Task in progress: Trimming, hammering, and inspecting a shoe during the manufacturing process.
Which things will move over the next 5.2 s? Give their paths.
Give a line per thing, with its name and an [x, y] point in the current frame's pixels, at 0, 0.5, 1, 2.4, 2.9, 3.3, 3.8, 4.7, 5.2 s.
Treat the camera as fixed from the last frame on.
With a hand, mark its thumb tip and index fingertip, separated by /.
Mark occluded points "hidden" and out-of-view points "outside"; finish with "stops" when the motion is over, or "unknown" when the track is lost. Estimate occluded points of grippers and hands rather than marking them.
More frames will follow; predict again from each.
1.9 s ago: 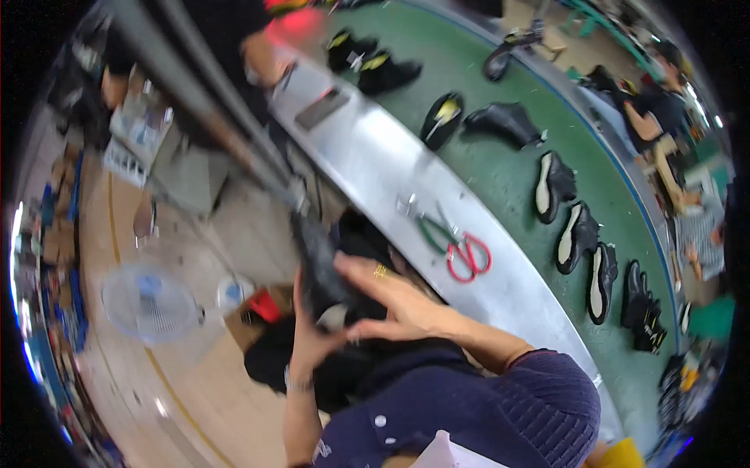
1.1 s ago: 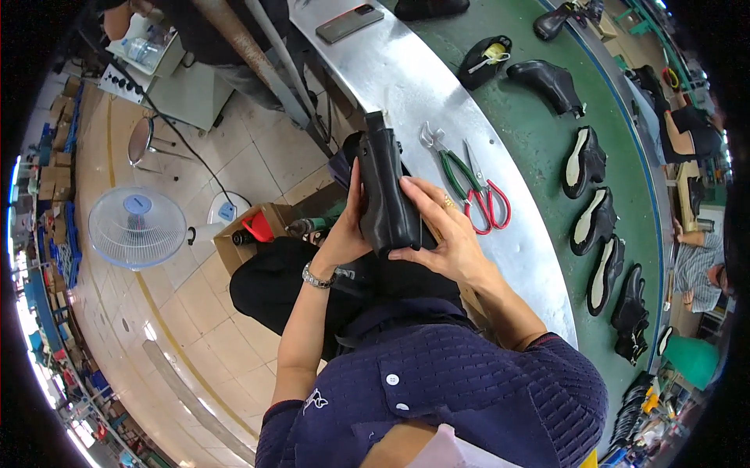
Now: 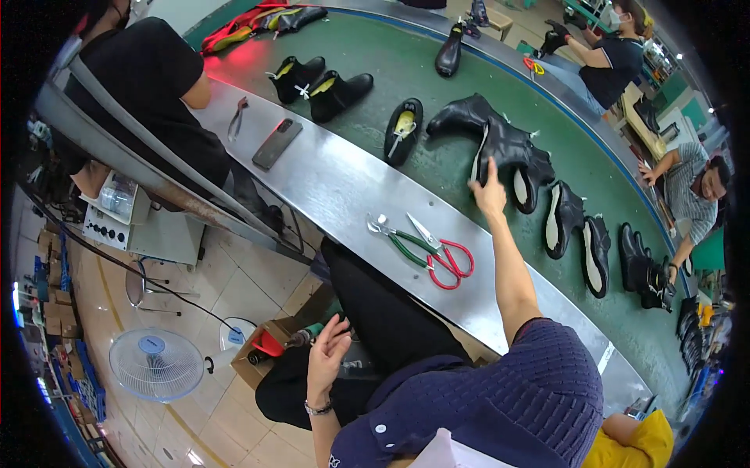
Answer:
black ankle boot with white insole: [403, 131] [403, 131] [398, 146] [316, 272] [323, 258] [329, 252] [331, 249] [332, 263] [333, 261]
left hand: [349, 341]/[337, 317] [366, 338]/[356, 314] [352, 355]/[338, 333] [352, 314]/[306, 268] [359, 319]/[315, 270] [325, 303]/[323, 275] stops
right hand: [471, 183]/[493, 157] [409, 161]/[421, 126] [401, 106]/[415, 114] [352, 313]/[323, 286] [356, 298]/[338, 260] [361, 294]/[340, 269] [352, 301]/[335, 266] [650, 146]/[662, 154] [385, 283]/[387, 217]

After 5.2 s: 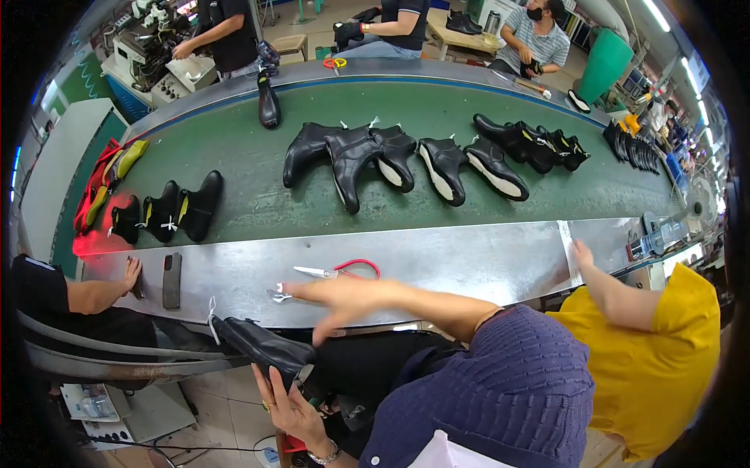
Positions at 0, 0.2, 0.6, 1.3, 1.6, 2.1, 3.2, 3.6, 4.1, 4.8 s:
black ankle boot with white insole: [265, 349] [258, 348] [254, 350] [264, 361] [286, 356] [303, 354] [343, 442] [334, 443] stops
green-handled lasting pliers: [285, 292] [285, 292] [285, 292] [285, 292] [285, 292] [285, 292] [300, 320] [306, 444] [303, 433] [264, 446]
left hand: [286, 385]/[269, 367] [287, 384]/[269, 367] [284, 386]/[264, 368] [288, 393]/[261, 378] [320, 386]/[284, 374] [344, 381]/[280, 368] [343, 443]/[335, 438] [300, 446]/[284, 443] [288, 442]/[279, 438] [284, 437]/[276, 430]
right hand: [319, 336]/[280, 285] [304, 383]/[260, 330] [305, 376]/[255, 337] [305, 387]/[263, 346] [338, 377]/[287, 337] [351, 374]/[301, 336] [311, 312]/[314, 310] [317, 430]/[293, 415] [321, 422]/[294, 414] [289, 430]/[251, 431]

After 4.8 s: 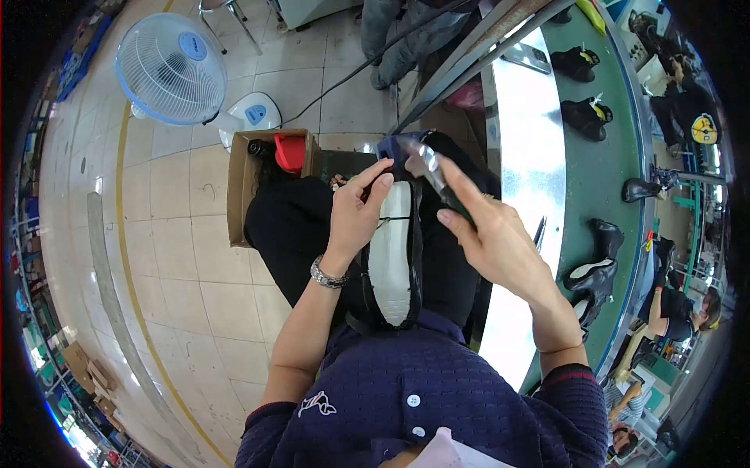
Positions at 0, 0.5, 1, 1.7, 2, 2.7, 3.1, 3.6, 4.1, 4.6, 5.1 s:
black ankle boot with white insole: [393, 248] [394, 247] [390, 251] [384, 249] [391, 249] [386, 242] [391, 249] [397, 251] [397, 250] [465, 234] [446, 171]
green-handled lasting pliers: [438, 181] [447, 166] [412, 192] [521, 220] [521, 220] [521, 220] [521, 220] [521, 220] [521, 220] [520, 208] [523, 237]
red-handled scissors: [539, 238] [539, 238] [539, 238] [524, 260] [527, 277] [426, 285] [493, 295] [529, 296] [534, 302] stops
short black string: [395, 219] [397, 214] [389, 213] [370, 211] [386, 212] [385, 206] [387, 211] [196, 212] hidden hidden hidden
left hand: [391, 178]/[390, 162] [387, 182]/[389, 159] [379, 189]/[381, 157] [358, 180]/[358, 163] [366, 187]/[355, 158] [372, 241]/[357, 209] [378, 214]/[380, 196] [218, 193]/[219, 178] [365, 255]/[348, 262] [441, 226]/[452, 207] [458, 138]/[446, 134]
right hand: [451, 217]/[445, 156] [439, 203]/[464, 141] [427, 215]/[419, 161] [521, 258]/[540, 249] [517, 287]/[523, 284] [430, 287]/[418, 316] [473, 286]/[474, 296] [525, 303]/[534, 301] [529, 265]/[536, 256] [514, 208]/[531, 196] [521, 234]/[526, 215]

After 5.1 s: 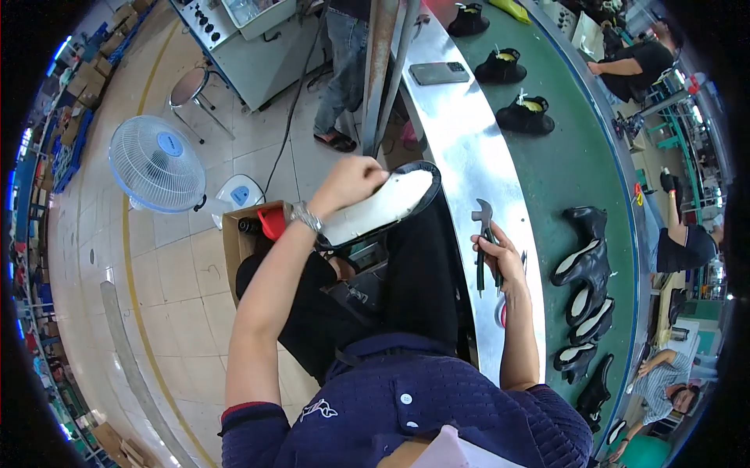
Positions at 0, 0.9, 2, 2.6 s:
black ankle boot with white insole: [377, 207] [390, 224] [377, 211] [371, 211]
green-handled lasting pliers: [485, 242] [415, 228] [429, 183] [408, 193]
left hand: [386, 175]/[378, 175] [390, 247]/[383, 198] [394, 234]/[387, 198] [395, 231]/[384, 199]
right hand: [479, 240]/[484, 221] [417, 247]/[416, 210] [435, 195]/[427, 158] [420, 204]/[401, 159]

